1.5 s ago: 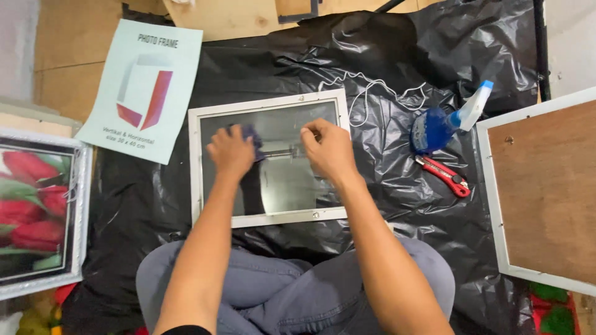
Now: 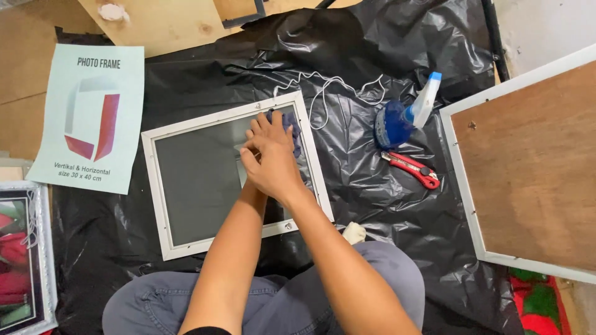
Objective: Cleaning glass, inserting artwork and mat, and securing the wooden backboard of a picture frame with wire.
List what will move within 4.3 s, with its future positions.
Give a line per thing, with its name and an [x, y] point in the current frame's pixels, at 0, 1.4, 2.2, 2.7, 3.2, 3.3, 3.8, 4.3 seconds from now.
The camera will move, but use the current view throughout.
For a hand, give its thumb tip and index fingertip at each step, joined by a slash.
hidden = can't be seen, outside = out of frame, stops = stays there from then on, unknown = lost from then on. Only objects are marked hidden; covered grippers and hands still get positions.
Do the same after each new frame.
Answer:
dark blue-grey cloth: [287, 132] [208, 170] [296, 140] [356, 109] [371, 125] [372, 124] [379, 122] [379, 122]
mint green printed paper sheet: [91, 118] [91, 118] [91, 118] [98, 116] [83, 119] [83, 120] [70, 154] [57, 159]
left hand: [281, 123]/[273, 125] [212, 169]/[199, 161] [134, 177]/[135, 171] [118, 183]/[121, 196] [82, 188]/[90, 191] [76, 185]/[84, 189] [69, 180]/[74, 175] [41, 200]/[30, 181]
right hand: [250, 146]/[252, 146] [247, 165]/[253, 161] [280, 153]/[280, 132] [322, 129]/[344, 97] [305, 136]/[318, 114] [303, 136]/[317, 115] [290, 138]/[307, 118] [280, 142]/[296, 122]

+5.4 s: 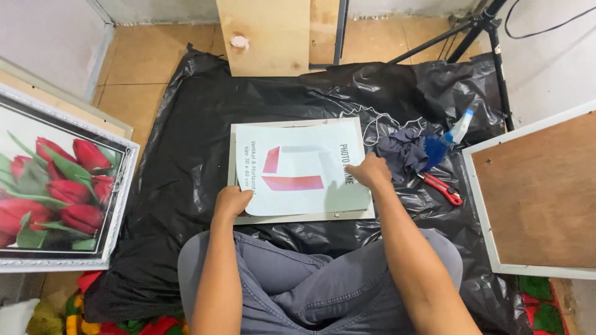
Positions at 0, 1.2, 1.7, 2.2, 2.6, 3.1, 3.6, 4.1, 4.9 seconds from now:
mint green printed paper sheet: [298, 168] [286, 176] [292, 177] [287, 166] [303, 182] [304, 168] [293, 170] stops
left hand: [253, 198]/[245, 193] [229, 169]/[228, 165] [232, 183]/[230, 177] [218, 172]/[224, 170] [200, 160]/[221, 158] [239, 192]/[232, 183] [232, 192]/[225, 191] [229, 187]/[212, 190] [231, 189]/[215, 192]
right hand: [348, 165]/[368, 160] [338, 177]/[353, 165] [336, 172]/[356, 163] [346, 151]/[344, 151] [365, 148]/[361, 145] [356, 160]/[365, 139] [349, 165]/[356, 150] [344, 174]/[366, 159] [347, 174]/[366, 161]

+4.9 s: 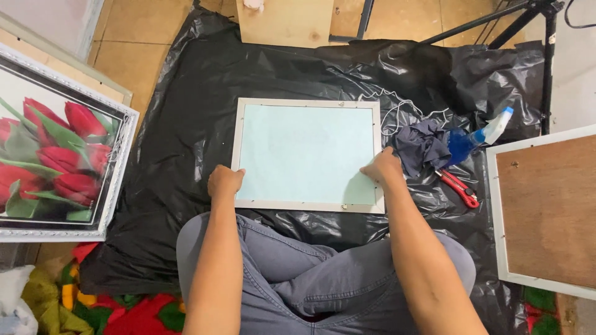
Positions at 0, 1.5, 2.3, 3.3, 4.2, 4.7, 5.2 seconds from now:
mint green printed paper sheet: [306, 154] [303, 158] [317, 164] stops
light plywood backboard with white patch: [285, 19] [285, 19] outside outside [266, 113] [247, 60] [188, 65]
left hand: [239, 171]/[222, 173] [241, 159]/[226, 163] [265, 118]/[256, 115] [258, 110]/[264, 112] [222, 123]/[222, 116] [232, 126]/[234, 132] [196, 116]/[225, 129]
right hand: [365, 169]/[386, 155] [363, 165]/[380, 156] [327, 36]/[336, 30] [361, 14]/[366, 18] [422, 141]/[423, 117] [451, 120]/[448, 111] [434, 121]/[426, 120]

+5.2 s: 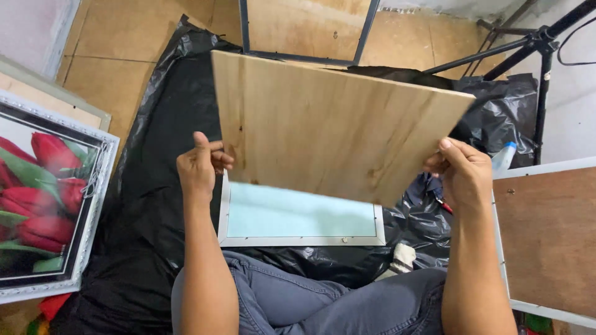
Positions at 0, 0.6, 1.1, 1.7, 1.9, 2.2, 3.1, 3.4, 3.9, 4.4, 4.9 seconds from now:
light plywood backboard with white patch: [331, 128] [304, 177] [300, 181] [306, 183] [305, 181] [303, 181] [300, 180] [301, 180] [303, 182] [298, 180] [298, 180]
left hand: [198, 135]/[226, 147] [224, 167]/[222, 156] [234, 168]/[228, 162] [238, 163]/[225, 161] [238, 168]/[222, 165] [242, 175]/[221, 165] [261, 172]/[252, 153] [269, 169]/[252, 153] [275, 174]/[265, 161] [257, 157]/[238, 152] [237, 157]/[218, 162]
right hand: [449, 144]/[440, 142] [378, 188]/[382, 179] [369, 189]/[379, 190] [364, 192]/[376, 183] [363, 194]/[374, 183] [356, 196]/[372, 176] [346, 204]/[349, 175] [342, 206]/[349, 175] [343, 201]/[350, 181] [377, 180]/[378, 167] [374, 171]/[374, 176]

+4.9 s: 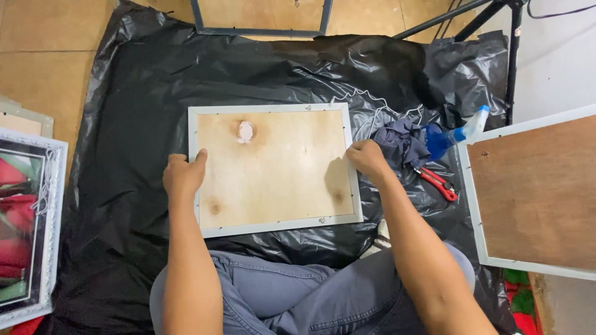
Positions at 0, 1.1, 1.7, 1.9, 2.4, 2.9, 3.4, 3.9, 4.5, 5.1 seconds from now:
white hanging string: [371, 112] [341, 136] [328, 168] [331, 166] [319, 159] [321, 159] [322, 159] [323, 161] [333, 205] [310, 163]
left hand: [201, 151]/[181, 159] [245, 173]/[251, 174] [314, 219]/[312, 214] [314, 211]/[312, 224] [304, 221]/[306, 219] [306, 220]/[307, 218] [309, 224]/[312, 217] [310, 221]/[311, 224] [294, 190]/[296, 190] [297, 180]/[300, 182]
right hand: [351, 150]/[351, 155] [403, 125]/[393, 115] [320, 234]/[310, 205] [319, 226]/[317, 210] [332, 209]/[334, 204] [331, 211]/[334, 205] [331, 211]/[331, 205] [325, 215]/[325, 211] [337, 193]/[337, 190] [318, 181]/[316, 172]

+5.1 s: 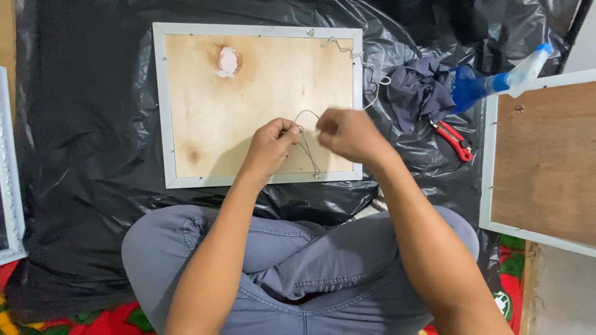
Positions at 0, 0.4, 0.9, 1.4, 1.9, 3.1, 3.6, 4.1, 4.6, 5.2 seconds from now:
white hanging string: [315, 114] [308, 121] [312, 122] [333, 132] [335, 135] [323, 118] [322, 115] [322, 125] [329, 122] [326, 134]
left hand: [297, 132]/[300, 135] [297, 136]/[302, 129] [313, 148]/[303, 129] [304, 153]/[304, 141] [305, 153]/[306, 146] [298, 135]/[301, 137] [316, 151]/[316, 146] [312, 148]/[308, 144] [307, 148]/[307, 145] [310, 155]/[310, 152]
right hand: [323, 136]/[320, 124] [313, 139]/[308, 137] [309, 130]/[311, 129] [381, 178]/[386, 156] [393, 239]/[385, 218] [326, 147]/[324, 145] [322, 111]/[320, 117] [334, 107]/[333, 112] [332, 145]/[327, 141] [329, 147]/[324, 124]

